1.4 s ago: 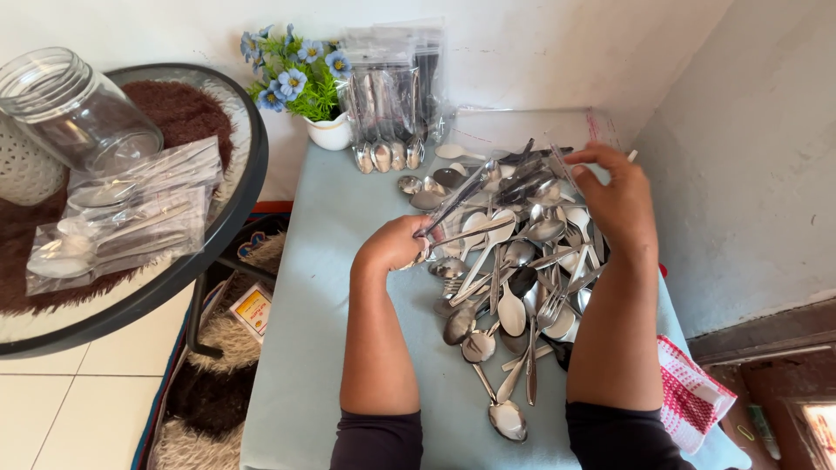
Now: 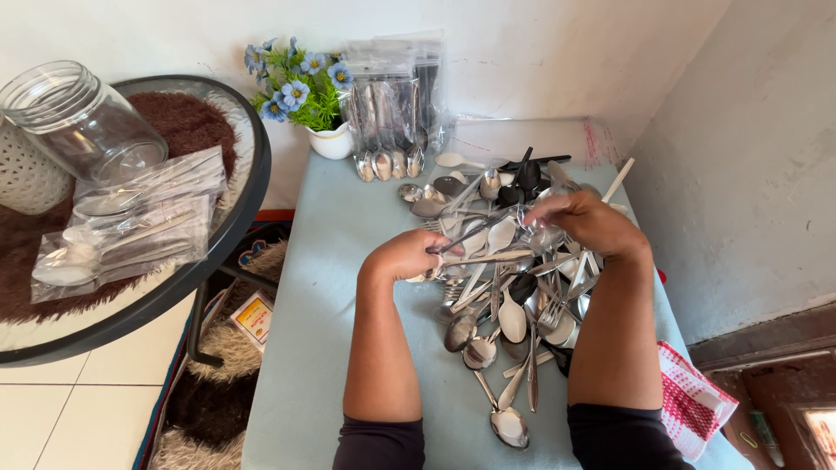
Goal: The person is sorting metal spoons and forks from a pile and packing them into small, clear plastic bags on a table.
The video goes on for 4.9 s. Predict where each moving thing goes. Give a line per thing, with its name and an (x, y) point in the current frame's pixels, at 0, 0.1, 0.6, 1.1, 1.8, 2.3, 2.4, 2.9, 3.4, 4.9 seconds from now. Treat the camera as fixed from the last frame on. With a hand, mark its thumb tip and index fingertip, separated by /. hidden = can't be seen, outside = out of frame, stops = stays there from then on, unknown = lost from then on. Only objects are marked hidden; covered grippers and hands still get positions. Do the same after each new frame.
clear plastic bag with metal spoons: (481, 234) (480, 231) (484, 228) (487, 215) (480, 185) (480, 192) (482, 190) (482, 185) (474, 217) (462, 237)
left hand: (435, 265)/(457, 256) (434, 264)/(457, 255) (442, 262)/(456, 248) (448, 252)/(455, 227) (447, 234)/(453, 213) (446, 242)/(449, 226) (441, 238)/(445, 227) (445, 242)/(445, 222) (466, 244)/(463, 231) (437, 208)/(441, 208)
right hand: (542, 213)/(520, 212) (540, 211)/(517, 204) (517, 218)/(515, 211) (527, 187)/(528, 190) (555, 164)/(583, 130) (623, 144)/(622, 147) (655, 147)/(651, 150) (545, 197)/(546, 168) (496, 194)/(497, 193) (488, 210)/(488, 205)

